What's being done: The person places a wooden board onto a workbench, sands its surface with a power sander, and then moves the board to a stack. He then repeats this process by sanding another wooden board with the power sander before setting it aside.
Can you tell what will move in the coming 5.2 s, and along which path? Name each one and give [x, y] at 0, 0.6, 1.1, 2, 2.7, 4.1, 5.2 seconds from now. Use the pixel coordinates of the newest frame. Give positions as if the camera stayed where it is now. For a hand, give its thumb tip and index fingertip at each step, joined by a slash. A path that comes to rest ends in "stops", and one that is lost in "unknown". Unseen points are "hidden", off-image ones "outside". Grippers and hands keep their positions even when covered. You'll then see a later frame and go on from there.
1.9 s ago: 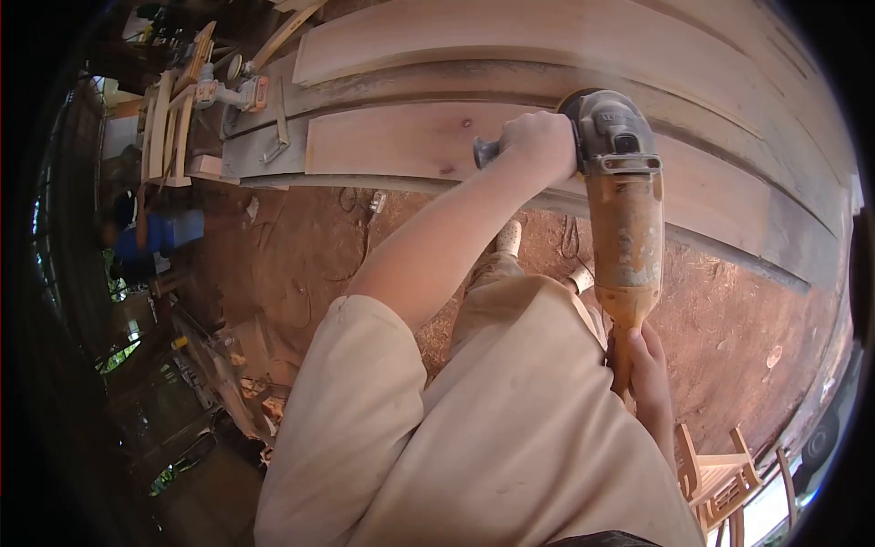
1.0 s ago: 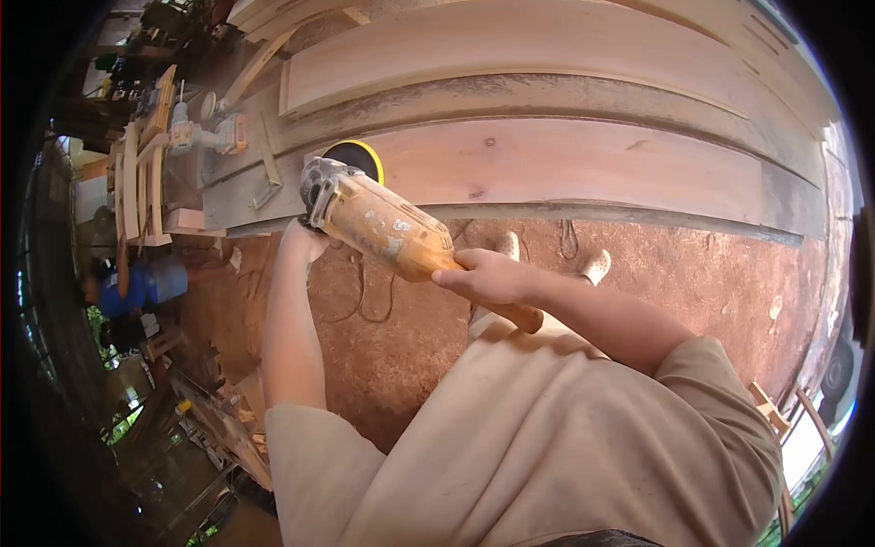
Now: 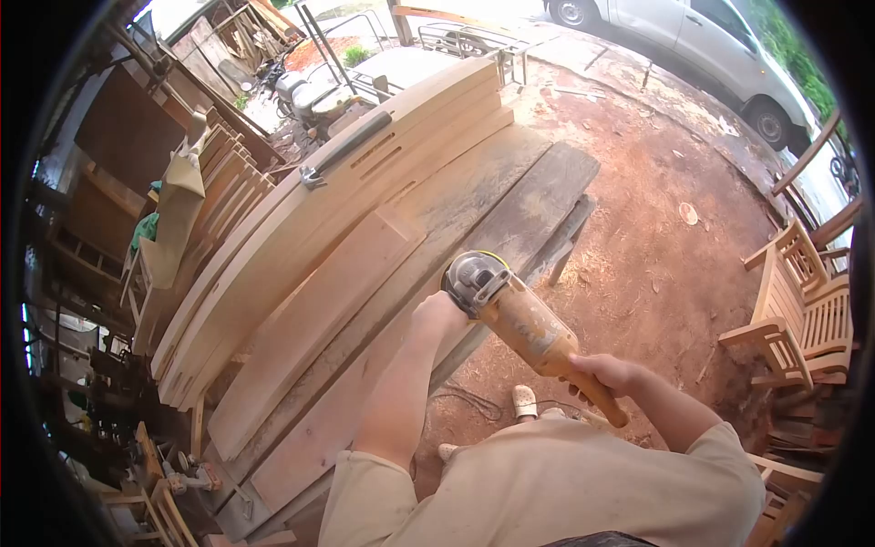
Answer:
orange power sander with yellow disc: [524, 321] [393, 459] outside outside outside [380, 409] [481, 306]
reddish wooden board with knots: [364, 379] [364, 379] [354, 399] [307, 393] [325, 400] [322, 375] [322, 375]
left hand: [467, 311]/[453, 308] [366, 496]/[363, 490] outside outside outside [346, 430]/[343, 433] [424, 281]/[418, 279]
right hand: [570, 353]/[562, 376] [433, 449]/[457, 449] [377, 460]/[342, 433] [315, 369]/[313, 361] [336, 414]/[308, 376] [453, 427]/[460, 415] [529, 359]/[524, 372]

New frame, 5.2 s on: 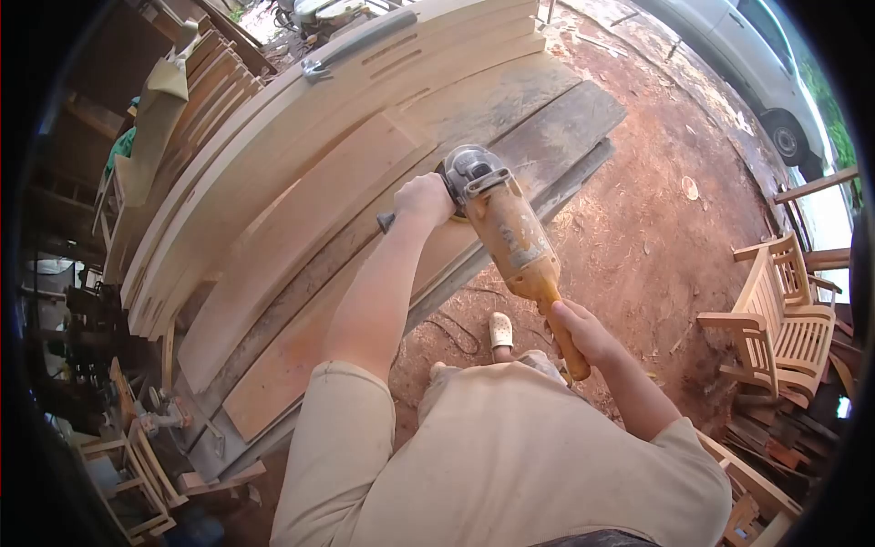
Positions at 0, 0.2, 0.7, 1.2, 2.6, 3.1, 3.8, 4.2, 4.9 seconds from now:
orange power sander with yellow disc: [507, 232] [446, 280] [323, 386] [310, 386] [526, 251] [393, 334] [316, 398] [408, 341] [557, 238]
left hand: [443, 195]/[435, 192] [382, 250]/[373, 249] [271, 376]/[266, 378] [270, 384]/[265, 388] [470, 202]/[463, 191] [331, 318]/[326, 311] [282, 399]/[272, 395] [343, 334]/[338, 330] [494, 193]/[482, 187]
right hand: [555, 299]/[544, 312] [500, 348]/[495, 357] [377, 425]/[384, 427] [363, 430]/[371, 417] [542, 341]/[534, 337] [448, 413]/[448, 401] [367, 444]/[379, 435] [474, 403]/[476, 391] [589, 312]/[581, 315]

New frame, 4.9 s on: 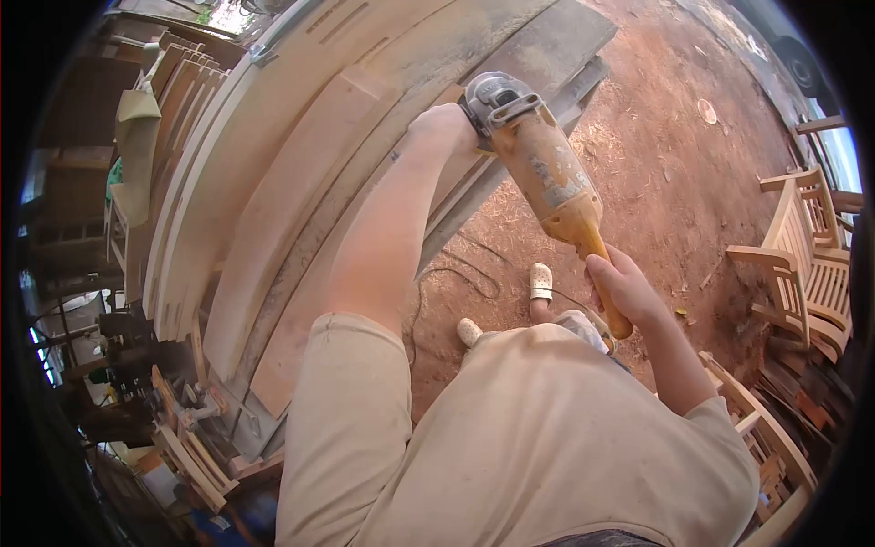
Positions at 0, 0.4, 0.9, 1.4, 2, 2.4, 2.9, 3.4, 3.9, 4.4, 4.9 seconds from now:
orange power sander with yellow disc: [544, 171] [507, 239] [375, 359] [382, 350] [497, 242] [564, 189] [494, 233] [364, 351] [301, 402] [321, 377] [415, 304]
left hand: [468, 131]/[456, 127] [428, 213]/[420, 207] [328, 366]/[326, 365] [334, 362]/[330, 358] [425, 225]/[411, 224] [488, 147]/[471, 148] [418, 232]/[408, 227] [328, 372]/[329, 368] [290, 419]/[290, 417] [302, 397]/[303, 394] [359, 316]/[354, 317]
right hand: [589, 254]/[583, 257] [561, 321]/[555, 319] [444, 400]/[448, 380] [447, 391]/[459, 375] [564, 321]/[559, 311] [614, 271]/[605, 275] [571, 298]/[565, 302] [430, 370]/[437, 366] [328, 407]/[348, 404] [351, 391]/[369, 387] [492, 343]/[498, 341]

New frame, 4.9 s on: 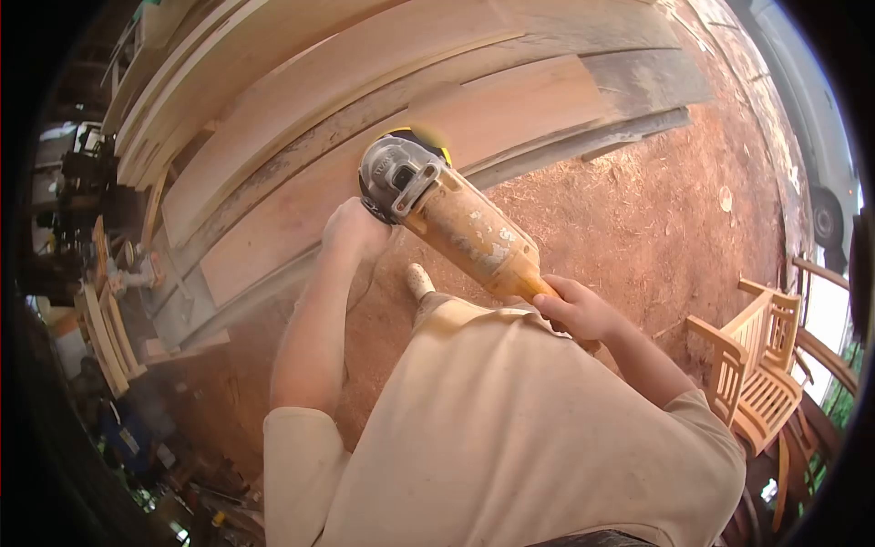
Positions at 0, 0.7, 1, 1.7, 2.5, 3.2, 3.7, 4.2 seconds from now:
orange power sander with yellow disc: [462, 227] [630, 180] [623, 187] [371, 236] [244, 269] [306, 236] [432, 187] [587, 136]
left hand: [386, 216]/[375, 216] [578, 120]/[565, 113] [574, 123]/[566, 117] [304, 240]/[304, 233] [220, 284]/[220, 281] [258, 240]/[261, 237] [356, 167]/[349, 168] [512, 87]/[512, 83]
right hand: [535, 297]/[530, 297] [649, 261]/[635, 268] [631, 268]/[616, 273] [446, 289]/[443, 297] [259, 305]/[281, 307] [353, 284]/[362, 286] [487, 260]/[480, 253] [619, 215]/[602, 220]

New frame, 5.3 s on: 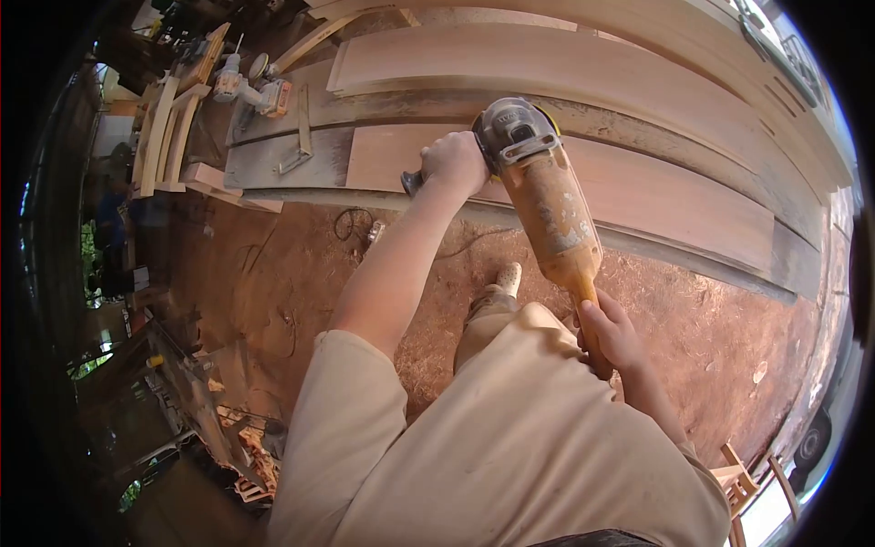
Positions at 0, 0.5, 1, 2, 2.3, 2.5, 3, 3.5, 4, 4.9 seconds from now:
orange power sander with yellow disc: [548, 205] [408, 178] [420, 177] [652, 235] [714, 260] [743, 272] [768, 296] [678, 246] [487, 184] [496, 186]
left hand: [479, 151]/[468, 153] [350, 155]/[343, 152] [356, 158]/[348, 155] [596, 183]/[593, 169] [680, 191]/[675, 182] [716, 196]/[714, 189] [767, 231]/[762, 216] [639, 183]/[627, 167] [413, 159]/[413, 153] [411, 143]/[410, 141]
right hand: [585, 297]/[573, 298] [446, 244]/[448, 249] [463, 242]/[462, 244] [677, 331]/[660, 321] [714, 350]/[699, 339] [737, 354]/[721, 346] [747, 358]/[732, 350] [682, 337]/[664, 333] [544, 254]/[537, 264] [542, 276]/[532, 271]

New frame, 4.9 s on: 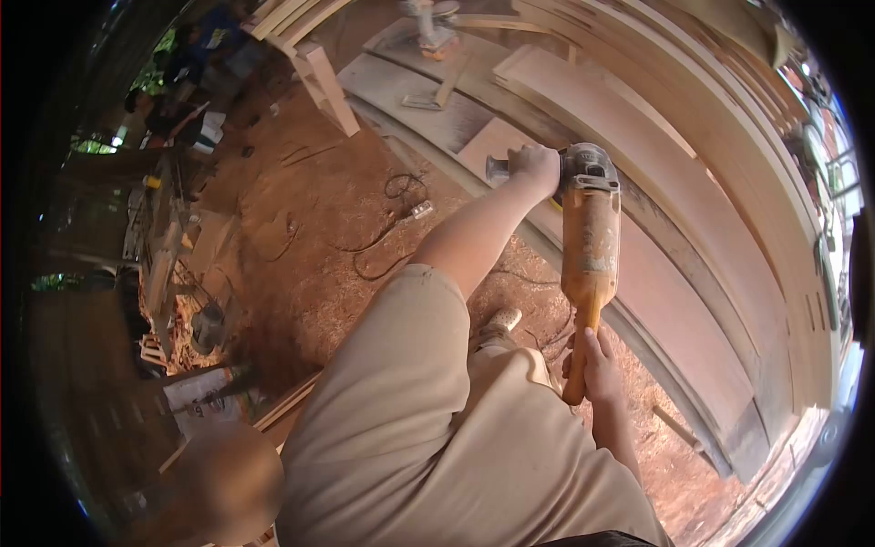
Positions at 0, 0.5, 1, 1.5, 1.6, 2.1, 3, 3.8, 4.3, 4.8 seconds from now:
orange power sander with yellow disc: [591, 239] [686, 366] [713, 429] [676, 359] [649, 319] [551, 200] [550, 211] [670, 350] [704, 405] [715, 442]
left hand: [545, 163]/[542, 162] [696, 289]/[693, 279] [742, 367]/[743, 357] [672, 282]/[670, 269] [634, 239]/[630, 230] [506, 133]/[502, 133] [501, 154]/[499, 149] [663, 277]/[661, 266] [720, 336]/[721, 321] [741, 383]/[744, 373]
right hand: [586, 325]/[575, 319] [636, 437]/[626, 425] [667, 472]/[660, 462] [638, 432]/[625, 429] [622, 403]/[610, 401] [554, 279]/[544, 286] [563, 299]/[551, 302] [642, 441]/[638, 421] [661, 470]/[657, 454] [666, 487]/[662, 474]

